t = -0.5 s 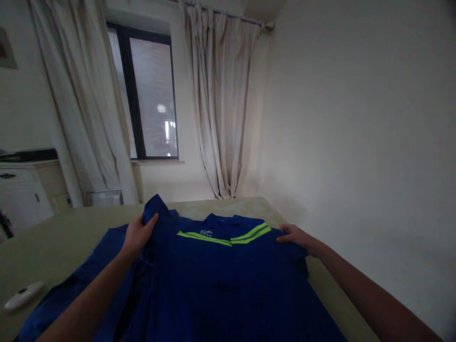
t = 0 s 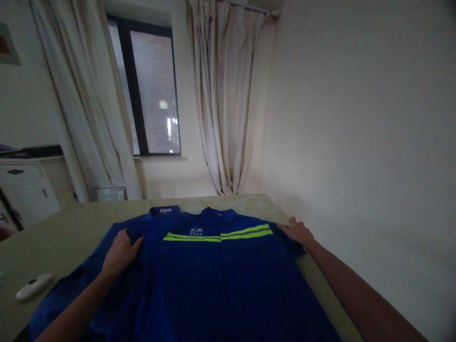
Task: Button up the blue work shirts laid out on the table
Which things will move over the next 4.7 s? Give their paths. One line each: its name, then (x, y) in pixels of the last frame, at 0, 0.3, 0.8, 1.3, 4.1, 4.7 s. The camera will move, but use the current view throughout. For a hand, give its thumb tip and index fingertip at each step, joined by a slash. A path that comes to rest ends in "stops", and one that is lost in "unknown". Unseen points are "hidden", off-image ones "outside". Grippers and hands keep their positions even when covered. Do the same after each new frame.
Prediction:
blue work shirt with wide neon stripes: (224, 274) (224, 276) (229, 275) (226, 266) (257, 275) (245, 250)
right hand: (279, 226)/(285, 223) (281, 223)/(279, 213) (284, 225)/(290, 226) (274, 230)/(275, 221) (315, 305)/(284, 252) (241, 218)/(237, 211)

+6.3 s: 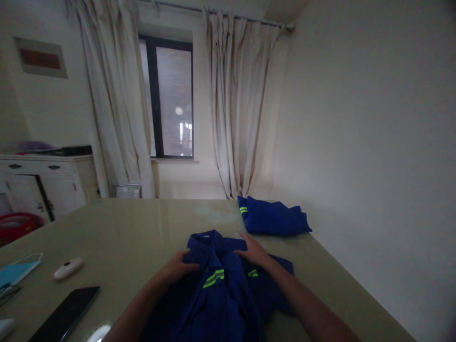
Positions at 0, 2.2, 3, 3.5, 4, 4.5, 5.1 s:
blue work shirt with thin neon stripes: (217, 290) (219, 266) (215, 246) (214, 247) (217, 256) (215, 250) (216, 246)
left hand: (198, 260)/(197, 255) (171, 293)/(180, 272) (202, 259)/(198, 247) (196, 254)/(201, 248) (212, 261)/(211, 273) (215, 260)/(214, 250) (225, 293)/(228, 281)
right hand: (236, 250)/(236, 238) (295, 294)/(279, 270) (227, 262)/(228, 246) (226, 252)/(229, 240) (231, 284)/(234, 272) (228, 268)/(225, 262) (232, 293)/(230, 279)

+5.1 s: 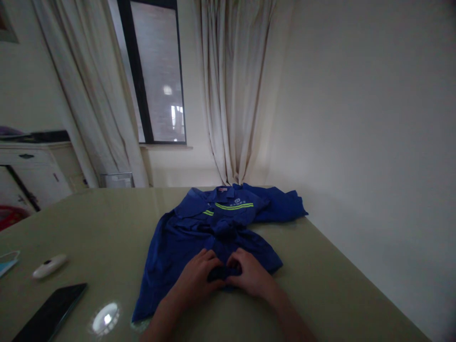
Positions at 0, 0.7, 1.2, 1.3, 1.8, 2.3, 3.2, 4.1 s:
left hand: (222, 281)/(225, 270) (207, 255)/(210, 255) (217, 263)/(222, 264) (217, 263)/(223, 263) (216, 267)/(221, 263) (218, 265)/(222, 257) (215, 254)/(218, 260) (218, 264)/(220, 261)
right hand: (230, 281)/(227, 267) (230, 256)/(226, 259) (235, 240)/(235, 244) (231, 244)/(231, 247) (223, 254)/(223, 257) (223, 254)/(225, 257) (222, 258)/(223, 261) (222, 260)/(221, 258)

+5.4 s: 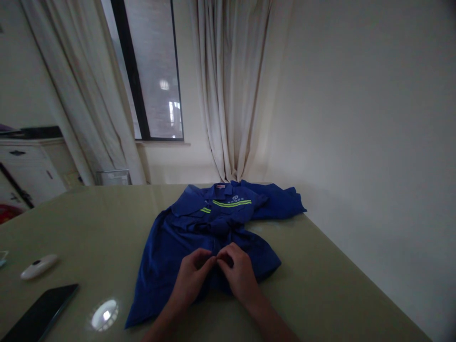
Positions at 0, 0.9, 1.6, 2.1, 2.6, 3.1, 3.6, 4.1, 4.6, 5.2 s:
left hand: (216, 258)/(215, 257) (211, 261)/(215, 260) (215, 256)/(213, 257) (214, 259)/(215, 250) (212, 261)/(220, 258) (215, 267)/(217, 260) (216, 265)/(217, 259) (215, 261)/(219, 251) (214, 258)/(216, 245) (213, 260)/(216, 248)

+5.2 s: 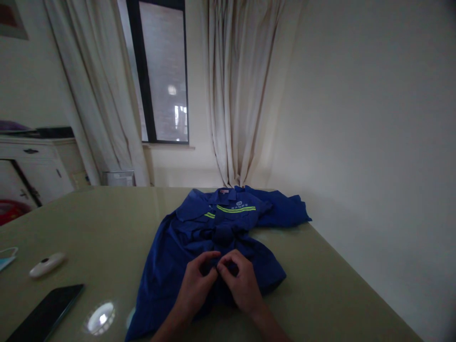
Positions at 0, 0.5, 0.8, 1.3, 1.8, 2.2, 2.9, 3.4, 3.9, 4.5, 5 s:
blue work shirt with thin neon stripes: (212, 245) (212, 245) (212, 247) (211, 252) (212, 253) (212, 252) (212, 251) (212, 251) (212, 251) (212, 251) (211, 264)
left hand: (218, 267)/(221, 255) (216, 268)/(216, 256) (221, 265)/(222, 261) (206, 267)/(208, 264) (203, 277)/(209, 277) (212, 271)/(216, 261) (212, 269)/(215, 259) (216, 262)/(210, 256) (217, 267)/(213, 261) (209, 259)/(214, 262) (176, 263)/(170, 268)
right hand: (221, 265)/(220, 268) (220, 262)/(221, 265) (219, 266)/(222, 263) (229, 312)/(226, 299) (224, 279)/(218, 266) (223, 264)/(217, 261) (222, 264)/(217, 266) (221, 264)/(218, 267) (220, 258)/(219, 265) (223, 261)/(221, 258) (247, 266)/(251, 269)

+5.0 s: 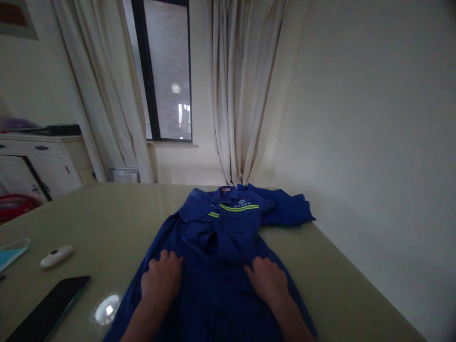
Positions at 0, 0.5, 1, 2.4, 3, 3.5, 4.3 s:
left hand: (179, 259)/(174, 264) (200, 265)/(204, 260) (203, 263)/(202, 260) (216, 255)/(219, 257) stops
right hand: (250, 265)/(253, 267) (220, 269)/(218, 249) (228, 260)/(227, 256) (222, 255)/(222, 252) (226, 264)/(218, 252) (222, 253)/(218, 253) (224, 255)/(218, 256)

